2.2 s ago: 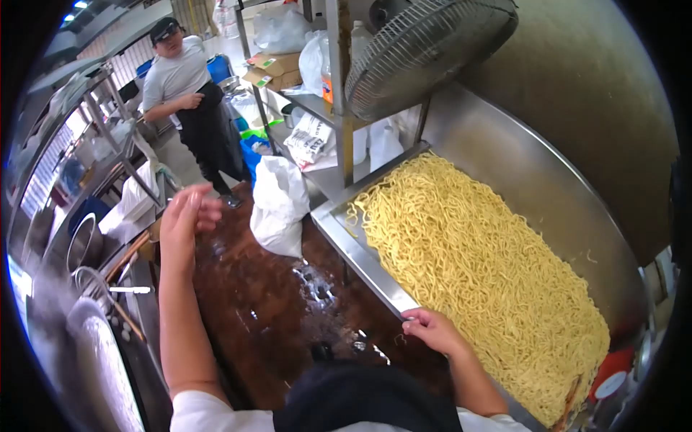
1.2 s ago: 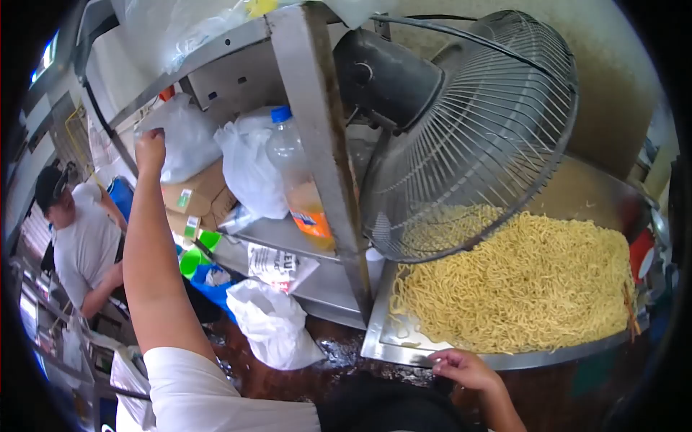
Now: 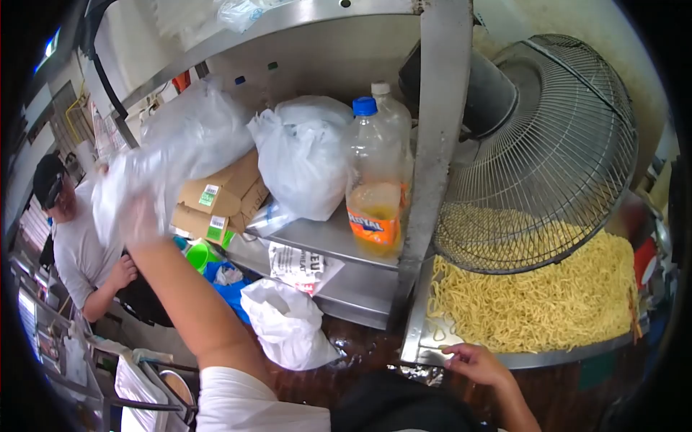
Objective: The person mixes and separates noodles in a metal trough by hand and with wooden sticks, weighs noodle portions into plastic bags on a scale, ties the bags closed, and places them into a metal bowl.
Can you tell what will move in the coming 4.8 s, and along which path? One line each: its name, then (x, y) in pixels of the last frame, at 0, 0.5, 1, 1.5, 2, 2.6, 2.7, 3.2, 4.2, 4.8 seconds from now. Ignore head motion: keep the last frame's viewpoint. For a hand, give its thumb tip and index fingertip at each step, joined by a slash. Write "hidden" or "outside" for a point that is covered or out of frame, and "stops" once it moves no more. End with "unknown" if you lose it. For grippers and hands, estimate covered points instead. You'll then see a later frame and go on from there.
clear plastic bag: (135, 189) (453, 374) (562, 377) (559, 384) (546, 390) (538, 404) (536, 405) (552, 392) (570, 378) (595, 368)
left hand: (110, 187)/(115, 166) (439, 336)/(455, 346) (526, 360)/(546, 350) (540, 401)/(538, 396) (507, 396)/(509, 397) (399, 431)/(378, 430) (392, 430)/(379, 430) (503, 385)/(512, 386) (545, 367)/(548, 362) (538, 371)/(540, 372)
right hand: (446, 363)/(445, 352) (479, 383)/(480, 350) (577, 375)/(575, 372) (580, 373)/(578, 373) (572, 381)/(571, 381) (567, 390)/(568, 390) (567, 389)/(568, 389) (578, 376)/(578, 375) (601, 363)/(598, 364) (612, 371)/(608, 370)

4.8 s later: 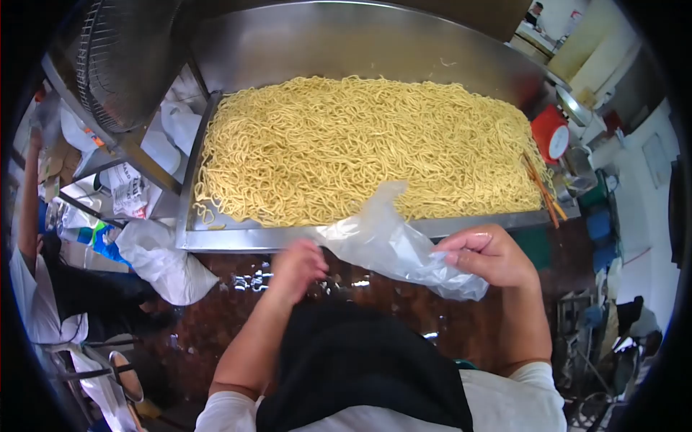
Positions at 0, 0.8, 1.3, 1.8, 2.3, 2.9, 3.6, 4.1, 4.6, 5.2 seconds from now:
clear plastic bag: (395, 244) (419, 234) (372, 228) (360, 217) (337, 158) (369, 193) (340, 214) (408, 172) (366, 182) (345, 195)
portion of yellow noodles: hidden hidden hidden hidden hidden hidden (249, 147) (322, 3) (351, 128) (339, 180)
left hand: (300, 246)/(310, 247) (395, 227)/(428, 226) (307, 213)/(324, 211) (337, 186)/(339, 173) (258, 142)/(272, 139) (311, 179)/(332, 177) (294, 192)/(318, 192) (335, 130)/(364, 139) (305, 132)/(318, 135) (296, 185)/(300, 191)
right hand: (451, 255)/(440, 251) (397, 243)/(419, 199) (418, 174)/(419, 202) (387, 174)/(385, 156) (418, 147)/(419, 141) (317, 125)/(311, 98) (267, 134)/(272, 120) outside (349, 134)/(348, 136) (354, 148)/(336, 132)

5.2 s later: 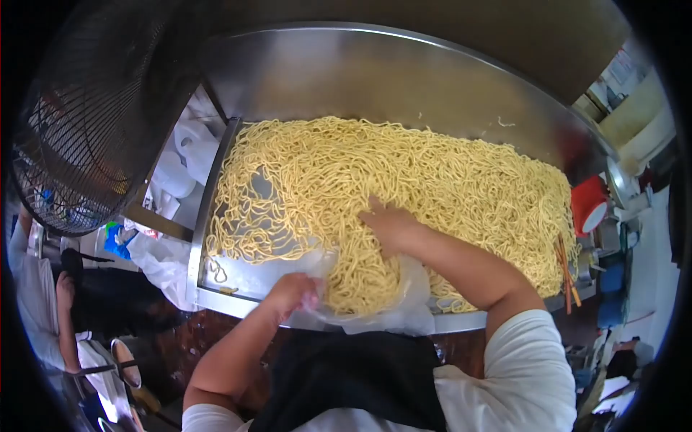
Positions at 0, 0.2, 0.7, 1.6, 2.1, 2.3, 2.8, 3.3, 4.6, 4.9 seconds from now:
clear plastic bag: (365, 294) (369, 286) (309, 285) (273, 292) (271, 270) (271, 269) (256, 284) (272, 269) (278, 284) (263, 296)
portion of yellow noodles: (362, 275) (368, 269) (333, 285) (296, 276) (283, 279) (285, 276) (274, 284) (287, 291) (282, 283) (270, 293)
left hand: (315, 276)/(318, 281) (315, 234)/(322, 241) (262, 270)/(262, 273) (246, 231)/(259, 209) (327, 280)/(316, 250) (314, 278)/(300, 254) (190, 247)/(221, 221) (315, 280)/(302, 248) (241, 288)/(238, 271) (228, 279)/(229, 266)
right hand: (385, 240)/(367, 214) (369, 250)/(359, 233) (338, 208)/(310, 191) (270, 312)/(258, 300) (344, 220)/(334, 194) (313, 208)/(292, 194) (296, 240)/(296, 223) (336, 246)/(334, 221) (351, 229)/(339, 196) (257, 259)/(265, 243)

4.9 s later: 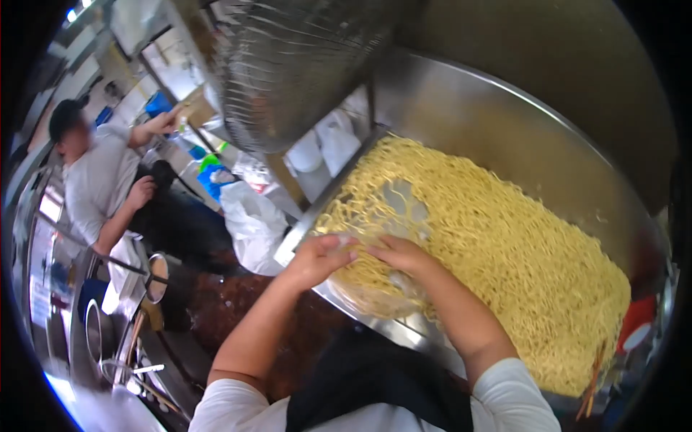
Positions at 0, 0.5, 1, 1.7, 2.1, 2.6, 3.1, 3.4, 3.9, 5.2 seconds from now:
clear plastic bag: (373, 281) (377, 274) (387, 273) (378, 272) (379, 277) (383, 275) (373, 289) (366, 277) (372, 294) (387, 283)
portion of yellow noodles: (373, 283) (391, 279) (395, 279) (381, 278) (388, 280) (388, 280) (367, 282) (365, 278) (367, 291) (385, 287)
left hand: (352, 254)/(354, 244) (324, 243)/(355, 224) (430, 273)/(436, 259) (359, 270)/(364, 249) (349, 247)/(362, 220) (428, 267)/(435, 263) (392, 261)/(395, 248) (438, 299)/(440, 279) (404, 267)/(404, 259) (388, 262)/(400, 242)
right hand: (374, 250)/(380, 241) (427, 296)/(430, 281) (422, 246)/(423, 229) (389, 316)/(396, 261) (440, 290)/(440, 286) (428, 252)/(424, 246) (450, 259)/(450, 258) (432, 250)/(438, 262) (459, 285)/(454, 290) (445, 310)/(451, 304)

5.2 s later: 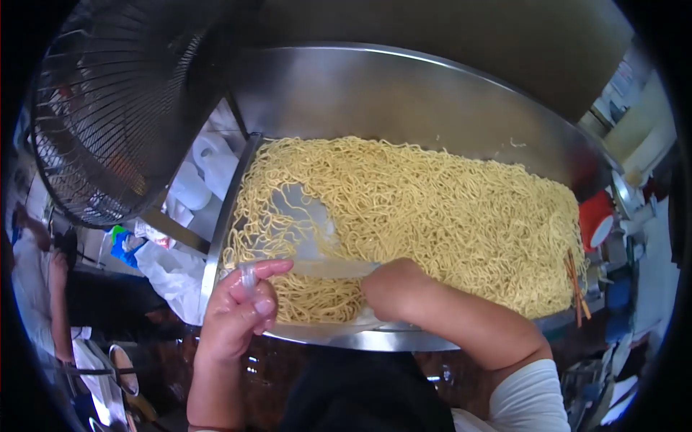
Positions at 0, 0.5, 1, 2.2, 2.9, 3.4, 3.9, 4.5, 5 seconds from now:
clear plastic bag: (314, 294) (321, 303) (423, 308) (627, 185) (627, 191) stops
portion of yellow noodles: (314, 299) (329, 301) (423, 315) (624, 192) stops
left hand: (273, 301)/(286, 267) (314, 286)/(322, 296) (576, 202)/(499, 89) unknown
right hand: (378, 306)/(383, 296) (453, 325)/(456, 315) (568, 323)/(565, 321) (613, 312)/(611, 311) (610, 299)/(609, 297) (564, 321)/(563, 315) (504, 294)/(501, 282) (376, 239)/(376, 237) (424, 185)/(429, 176)

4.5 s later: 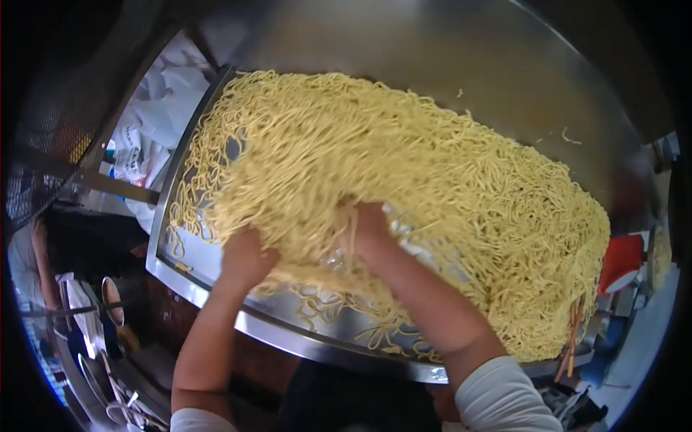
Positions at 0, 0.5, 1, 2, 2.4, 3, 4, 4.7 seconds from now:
pair of wooden sticks: (571, 340) (571, 340) (571, 340) (577, 327) (602, 333) (616, 322) (587, 337) (585, 325)
left hand: (276, 250)/(259, 235) (361, 250)/(356, 211) (307, 169)/(308, 150) (580, 226)/(567, 191) (514, 210)/(508, 184) (518, 255)/(511, 217) (516, 252)/(516, 220) (324, 258)/(298, 231)
right hand: (345, 221)/(348, 215) (428, 161)/(440, 148) (411, 187)/(424, 160) (576, 333)/(587, 320) (611, 350)/(612, 335) (630, 336)/(627, 323) (584, 358)/(593, 343) (525, 325)/(535, 306)

